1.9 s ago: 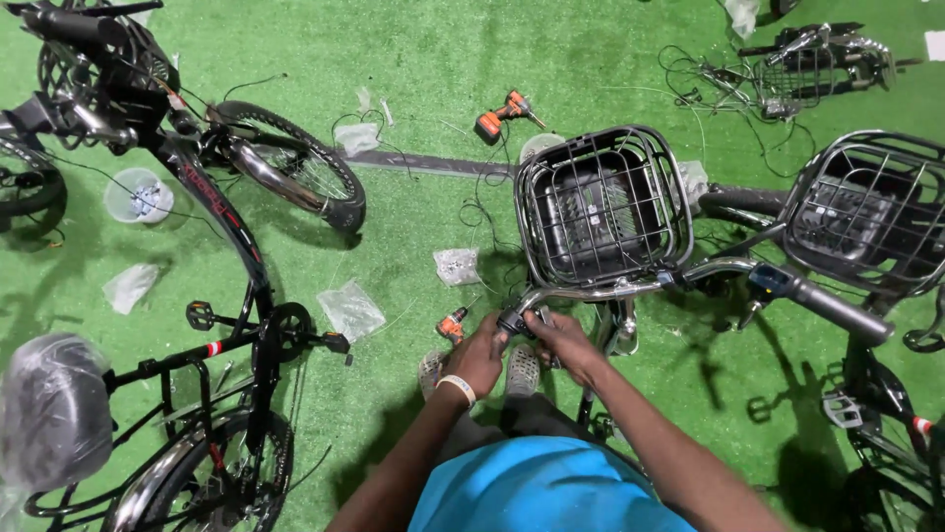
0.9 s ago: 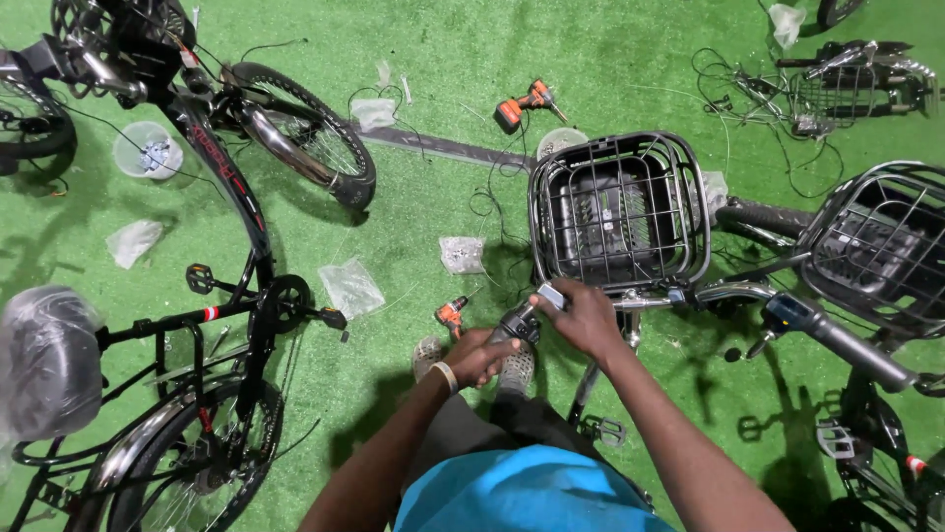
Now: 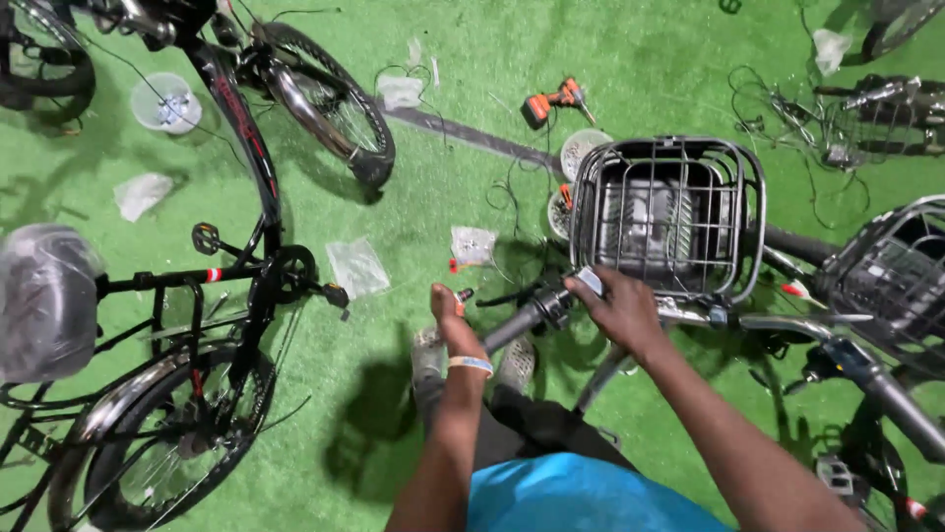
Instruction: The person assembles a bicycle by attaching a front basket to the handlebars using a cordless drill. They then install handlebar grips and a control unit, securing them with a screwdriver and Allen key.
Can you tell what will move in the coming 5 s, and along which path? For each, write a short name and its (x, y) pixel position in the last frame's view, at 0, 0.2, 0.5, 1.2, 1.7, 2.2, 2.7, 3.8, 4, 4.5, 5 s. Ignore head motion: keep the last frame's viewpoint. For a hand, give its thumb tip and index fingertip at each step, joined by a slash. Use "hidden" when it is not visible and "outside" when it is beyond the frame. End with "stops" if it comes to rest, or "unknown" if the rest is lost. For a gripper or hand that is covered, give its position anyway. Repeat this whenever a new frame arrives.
folding Allen key multi-tool: (589, 281) (567, 289) (560, 291) (613, 335) (574, 390) (570, 394) (468, 357) (409, 492) (408, 477) (427, 381) (422, 251)
grey handlebar grip with control unit: (523, 321) (504, 334) (499, 340) (497, 340) (504, 320) (494, 334) (506, 312) (495, 329) stops
bicycle handlebar with black wire basket: (679, 313) (663, 305) (655, 302) (651, 306) (641, 303) (636, 296) stops
left hand: (425, 280)/(436, 285) (404, 317)/(395, 306) (345, 369)/(354, 374) (445, 316)/(414, 298) (521, 325)/(508, 302) (513, 315)/(507, 293) (486, 307)/(491, 296) (408, 497)/(423, 477) (415, 499)/(424, 474) (444, 375)/(450, 364) (443, 245)/(442, 250)
right hand: (559, 277)/(576, 281) (548, 288)/(563, 285) (544, 293)/(560, 290) (596, 323)/(588, 338) (584, 345)/(566, 354) (576, 343)/(561, 362) (520, 327)/(494, 333) (428, 502)/(404, 481) (431, 480)/(426, 464) (458, 389)/(459, 356) (420, 218)/(455, 231)

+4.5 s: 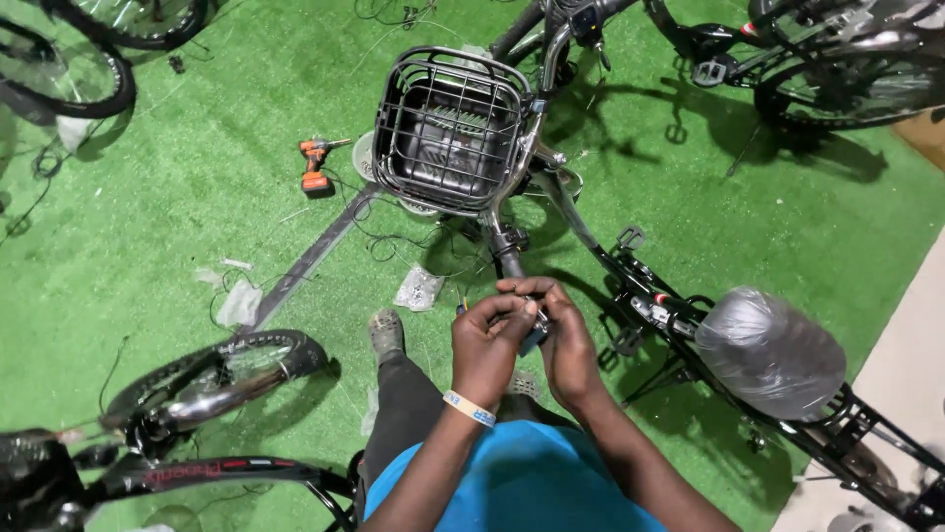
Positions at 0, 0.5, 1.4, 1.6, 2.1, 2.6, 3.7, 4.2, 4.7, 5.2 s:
folding Allen key multi-tool: (534, 325) (423, 298) (450, 306) (451, 305) (425, 272) (434, 261) (441, 252) (434, 231) stops
left hand: (534, 310)/(527, 303) (423, 281)/(427, 284) (472, 263)/(467, 264) (485, 255)/(492, 245) (497, 231)/(514, 242) (480, 253)/(514, 242) (487, 243)/(522, 235) (482, 238)/(517, 233) (478, 235)/(511, 231) (474, 242)/(507, 235)
right hand: (550, 298)/(523, 291) (394, 286)/(416, 261) (464, 276)/(459, 276) (474, 283)/(467, 277) (455, 263)/(450, 261) (466, 260)/(460, 258) (481, 260)/(472, 256) (478, 254)/(470, 247) stops

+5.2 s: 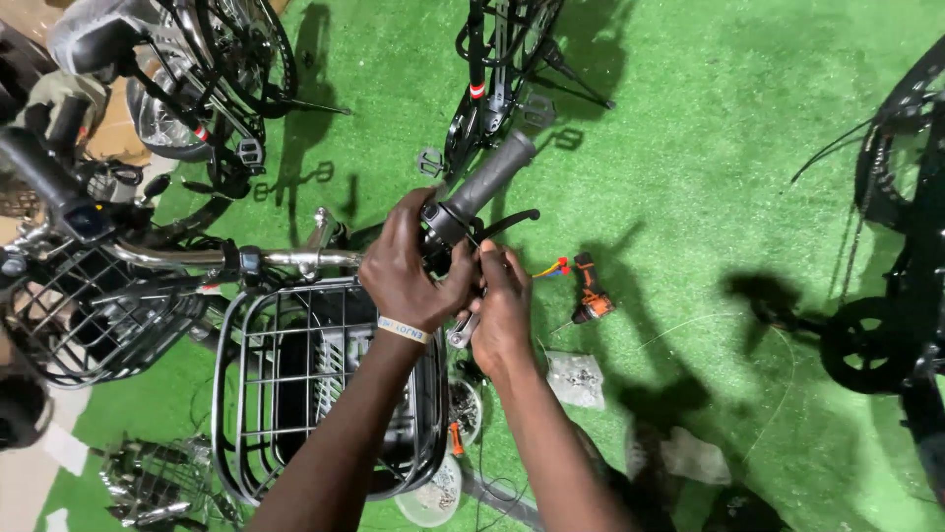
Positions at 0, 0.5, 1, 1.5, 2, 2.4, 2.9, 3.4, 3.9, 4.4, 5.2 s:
folding Allen key multi-tool: (464, 327) hidden hidden hidden hidden hidden (495, 339) (477, 324) (490, 264) (505, 265) (507, 271)
grey handlebar grip with control unit: (480, 185) (499, 188) (499, 196) (494, 187) (488, 177) (507, 180) (501, 170) (480, 169) (476, 168) (481, 167) (487, 165)
bicycle handlebar with black wire basket: (300, 262) (346, 262) (351, 279) (340, 272) (331, 264) (364, 253) (353, 239) (288, 244) (279, 240) (284, 237) (291, 234)
left hand: (466, 248)/(436, 191) (478, 246)/(458, 194) (477, 251)/(464, 210) (478, 250)/(456, 211) (472, 244)/(449, 203) (486, 241)/(464, 196) (465, 225)/(450, 184) (426, 201)/(439, 188) (433, 197)/(437, 183) (430, 190)/(439, 180) (430, 197)/(439, 178)
right hand: (485, 245)/(480, 263) (487, 241)/(473, 253) (494, 249)/(482, 260) (506, 248)/(492, 256) (499, 244)/(484, 248) (504, 254)/(488, 263) (478, 239)/(478, 259) (479, 238)/(474, 258) (477, 249)/(473, 254) (493, 272)/(496, 285) (489, 272)/(496, 276)

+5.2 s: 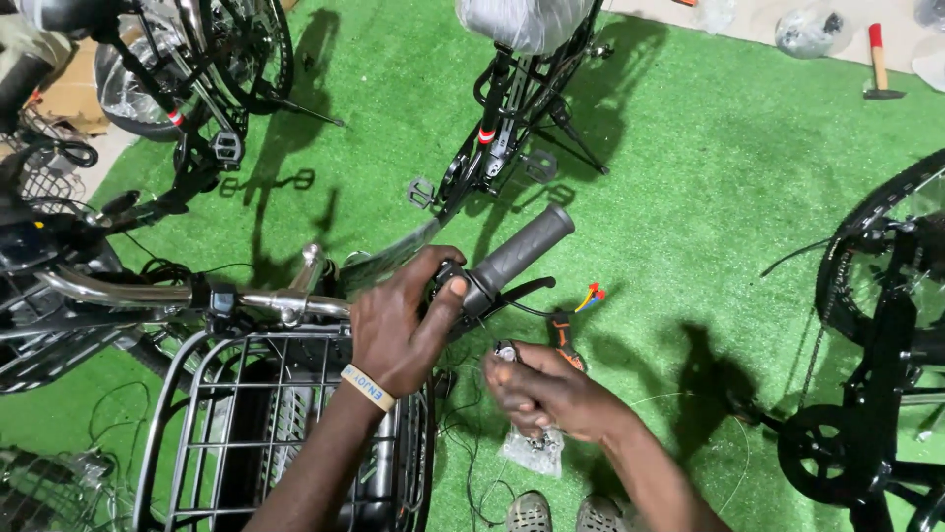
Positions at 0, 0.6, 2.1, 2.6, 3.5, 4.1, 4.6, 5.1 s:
folding Allen key multi-tool: (515, 369) (515, 379) (582, 223) (560, 228) (553, 382) (504, 357) hidden hidden
bicycle handlebar with black wire basket: (273, 301) (279, 300) (273, 308) (272, 308) (312, 320) (409, 348) (411, 352) (395, 351)
left hand: (451, 285)/(455, 252) (456, 292)/(459, 262) (460, 300)/(444, 267) (479, 304)/(449, 252) (491, 299)/(481, 274) (486, 306)/(474, 279) (480, 316)/(467, 278) (476, 315)/(467, 279)
right hand: (498, 371)/(499, 368) (503, 368)/(469, 364) (542, 208)/(547, 198) (521, 228)/(523, 232) (576, 323)/(557, 334) (515, 337)/(497, 362) (506, 349)/(496, 372) (501, 347)/(496, 359)

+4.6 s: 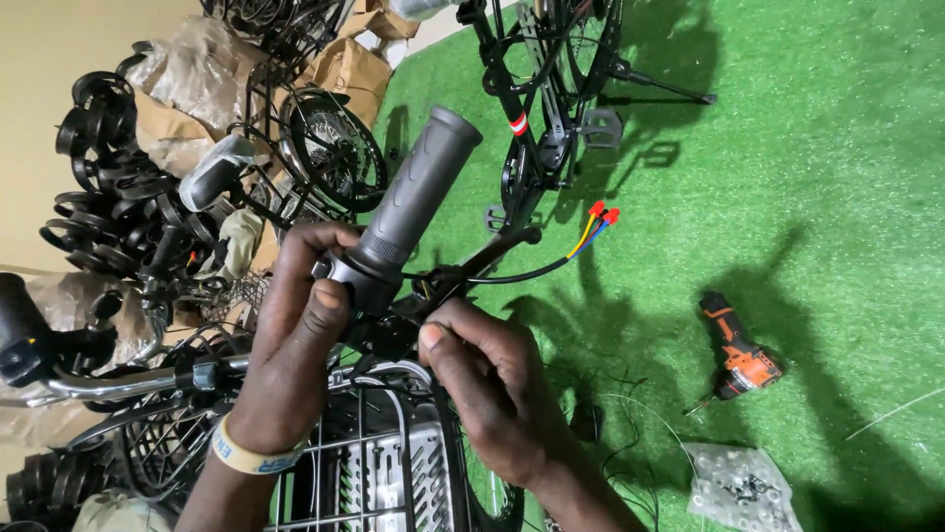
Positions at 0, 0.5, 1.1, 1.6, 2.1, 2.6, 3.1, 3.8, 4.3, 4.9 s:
folding Allen key multi-tool: hidden hidden hidden (459, 331) (439, 329) (451, 328) (460, 316) (458, 319) (472, 307) (489, 326)
grey handlebar grip with control unit: (413, 199) (401, 206) (345, 191) (301, 184) (315, 171) (337, 171) (356, 180) (340, 169) (315, 155) (379, 189)
bicycle handlebar with black wire basket: (229, 366) (204, 369) (100, 339) (77, 328) (79, 317) (89, 314) (100, 319) (85, 309) (64, 289) (126, 314)
left hand: (327, 287)/(360, 250) (325, 289)/(355, 250) (335, 301)/(311, 236) (281, 282)/(278, 235) (289, 275)/(292, 234) (296, 269)/(306, 235) (320, 282)/(311, 230) (311, 273)/(305, 234) (280, 262)/(291, 225) (359, 316)/(317, 241)
right hand: (429, 334)/(438, 376) (415, 333)/(427, 354) (409, 323)/(420, 340) (428, 332)/(458, 312) (403, 327)/(423, 312) (423, 329)/(440, 312) (427, 320)/(451, 303) (421, 315)/(445, 307) (437, 307)/(450, 304) (452, 325)/(460, 326)

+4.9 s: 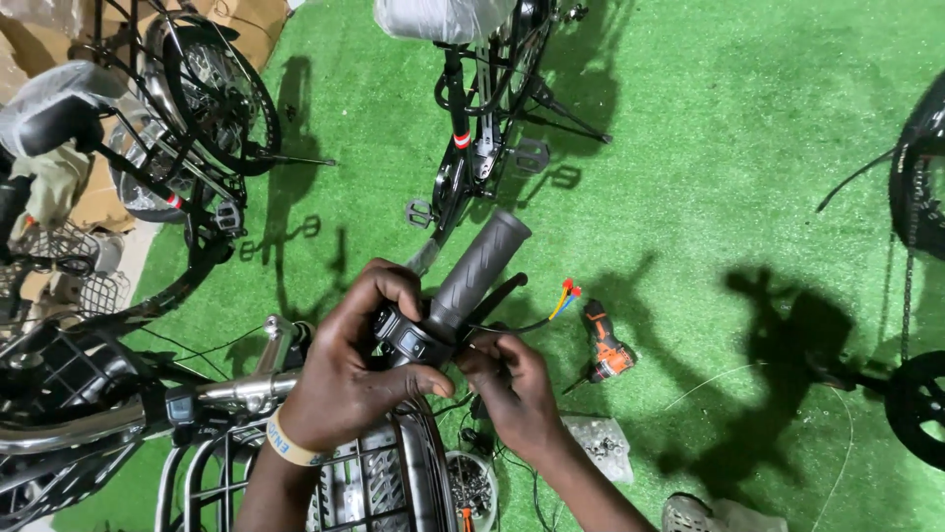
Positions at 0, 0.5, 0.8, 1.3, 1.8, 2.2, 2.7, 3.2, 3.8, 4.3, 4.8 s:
grey handlebar grip with control unit: (470, 281) (470, 276) (471, 275) (475, 274) (471, 274) (490, 274) (485, 278) (484, 278) (466, 278) (465, 271) (464, 267)
bicycle handlebar with black wire basket: (236, 392) (235, 390) (239, 383) (246, 372) (245, 374) (294, 381) (297, 391) (255, 394) (217, 392) (210, 375) (209, 348)
left hand: (454, 386)/(413, 320) (460, 382)/(414, 321) (460, 385)/(416, 322) (461, 385)/(418, 323) (461, 384)/(413, 323) (471, 385)/(431, 318) (469, 380)/(431, 319) (467, 380)/(427, 322) (461, 353)/(414, 326) (457, 359)/(409, 288) (451, 343)/(403, 304)
right hand: (465, 362)/(466, 360) (461, 386)/(473, 349) (472, 369)/(462, 377) (467, 396)/(472, 355) (479, 379)/(465, 355) (477, 358)/(485, 367) (477, 367)/(475, 369) (474, 388)/(477, 357) (483, 372)/(466, 379) (481, 371)/(474, 349) (489, 385)/(477, 384)

